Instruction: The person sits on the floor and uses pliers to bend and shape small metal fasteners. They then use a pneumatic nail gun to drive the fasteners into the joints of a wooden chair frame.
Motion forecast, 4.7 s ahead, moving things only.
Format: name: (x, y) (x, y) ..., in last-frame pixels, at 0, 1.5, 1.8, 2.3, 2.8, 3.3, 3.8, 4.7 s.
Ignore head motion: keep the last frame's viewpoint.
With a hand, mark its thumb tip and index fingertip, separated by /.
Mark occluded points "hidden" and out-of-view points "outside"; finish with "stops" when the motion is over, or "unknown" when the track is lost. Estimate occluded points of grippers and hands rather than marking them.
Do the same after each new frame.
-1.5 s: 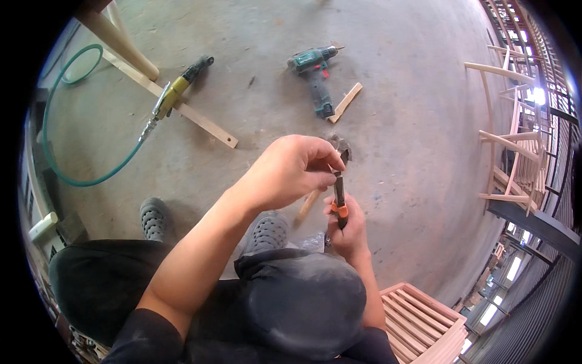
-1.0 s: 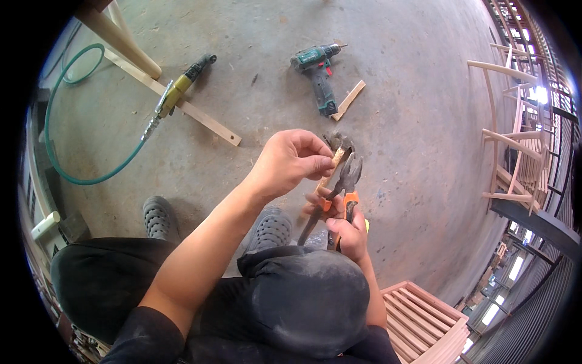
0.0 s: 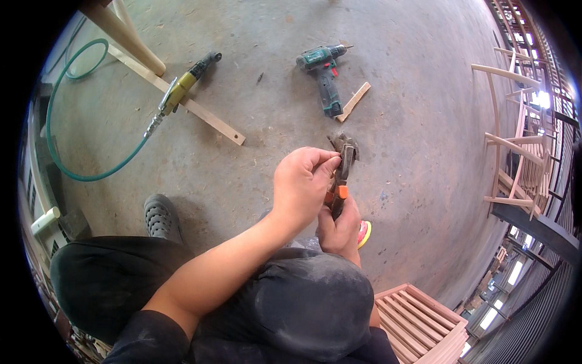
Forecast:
orange and black handled pliers: (341, 185) (339, 183) (335, 182) (313, 169) (302, 162) stops
yellow and black pneumatic angle driver with hose: (185, 84) (185, 84) (185, 84) (185, 84) (185, 84) (187, 79) (217, 122) (224, 138)
small metal screw: (341, 157) (339, 159) (334, 158) (304, 150) (277, 143) (272, 122) (267, 96) (282, 110)
left hand: (334, 161)/(331, 160) (331, 165)/(330, 159) (327, 164)/(325, 160) (297, 150)/(295, 152) (273, 141)/(273, 145) (195, 87)/(181, 69) (234, 135)/(225, 127) (243, 156)/(236, 142)
right hand: (326, 208)/(329, 187) (324, 211)/(335, 177) (320, 209)/(325, 181) (303, 191)/(307, 171) (281, 146)/(282, 140) (276, 94)/(272, 98) (273, 97)/(276, 92) (288, 117)/(290, 104)

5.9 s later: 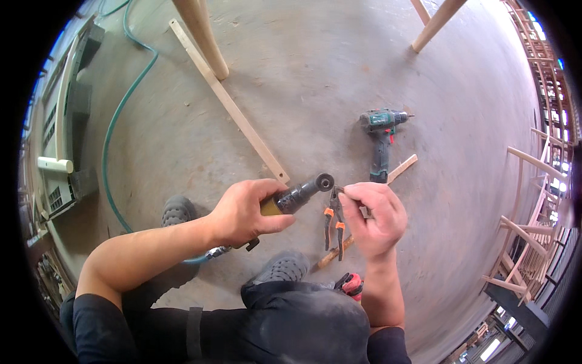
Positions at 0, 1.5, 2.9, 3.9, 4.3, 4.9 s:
yellow and black pneumatic angle driver with hose: (272, 207) (315, 210) hidden hidden hidden hidden
left hand: (291, 222)/(282, 203) (340, 196)/(322, 180) unknown
right hand: (343, 195)/(350, 189) (326, 217)/(298, 195) unknown

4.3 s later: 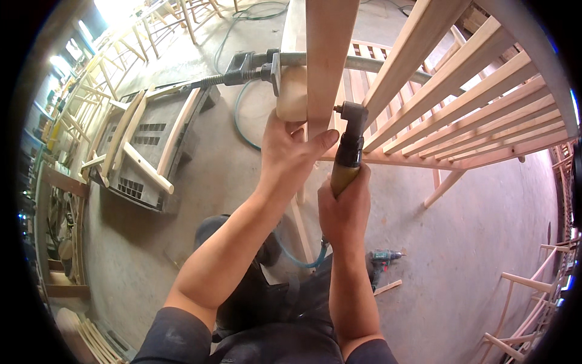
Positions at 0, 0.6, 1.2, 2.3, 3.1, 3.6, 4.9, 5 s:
yellow and black pneumatic angle driver with hose: (344, 175) (344, 168) (347, 169) (353, 165) (348, 167) (344, 170) (352, 170) (352, 170)
left hand: (336, 133)/(317, 104) (272, 82)/(305, 83) (277, 83)/(308, 77) (277, 82)/(306, 79) (294, 89)/(316, 82) (282, 90)/(320, 82) (295, 87)/(324, 81) (296, 87)/(325, 81)
right hand: (332, 178)/(350, 166) (333, 176)/(349, 165) (335, 178)/(353, 165) (343, 177)/(360, 161) (333, 176)/(344, 156) (336, 177)/(347, 157) stops

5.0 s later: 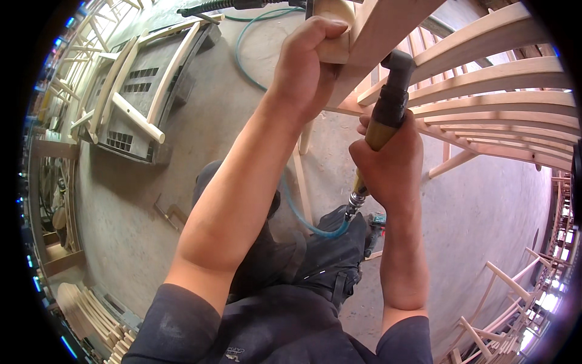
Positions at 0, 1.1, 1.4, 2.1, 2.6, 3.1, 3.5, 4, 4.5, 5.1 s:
yellow and black pneumatic angle driver with hose: (379, 134) (373, 134) (362, 134) (378, 138) (378, 146) (378, 146) (376, 148) (377, 148) (377, 150) (369, 152)
left hand: (328, 24)/(363, 24) (324, 22)/(356, 21) (318, 22)/(363, 21) (409, 112)/(396, 119) (421, 108)/(407, 118) (415, 101)/(404, 117) (415, 101)/(403, 119) (413, 100)/(404, 119) (417, 102)/(408, 119) (417, 103)/(398, 111)
right hand: (365, 140)/(381, 120) (352, 137)/(372, 113) (346, 134)/(368, 116) (357, 142)/(378, 117) (387, 164)/(373, 140) (353, 193)/(376, 183) (366, 201)/(367, 182) (343, 165)/(349, 150) (352, 165)/(353, 155) (338, 160)/(337, 149)

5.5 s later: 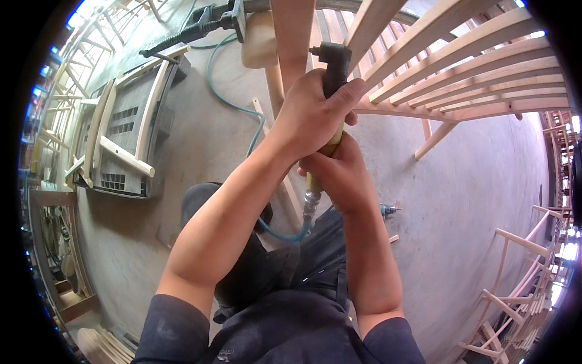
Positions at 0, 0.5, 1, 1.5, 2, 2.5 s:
yellow and black pneumatic angle driver with hose: (330, 141) (341, 145) (338, 168) (344, 169) (329, 201) (344, 184)
small metal screw: hidden (330, 59) (323, 93) (342, 120) (362, 148) hidden
left hand: (364, 84)/(349, 100) (375, 95)/(367, 105) (369, 112)/(366, 122) (351, 78)/(366, 106) (363, 121)/(365, 151) (356, 91)/(356, 122)
right hand: (302, 152)/(301, 142) (311, 164)/(309, 145) (307, 195)/(303, 165) (328, 183)/(332, 171) (306, 232)/(287, 199) (320, 211)/(304, 186)

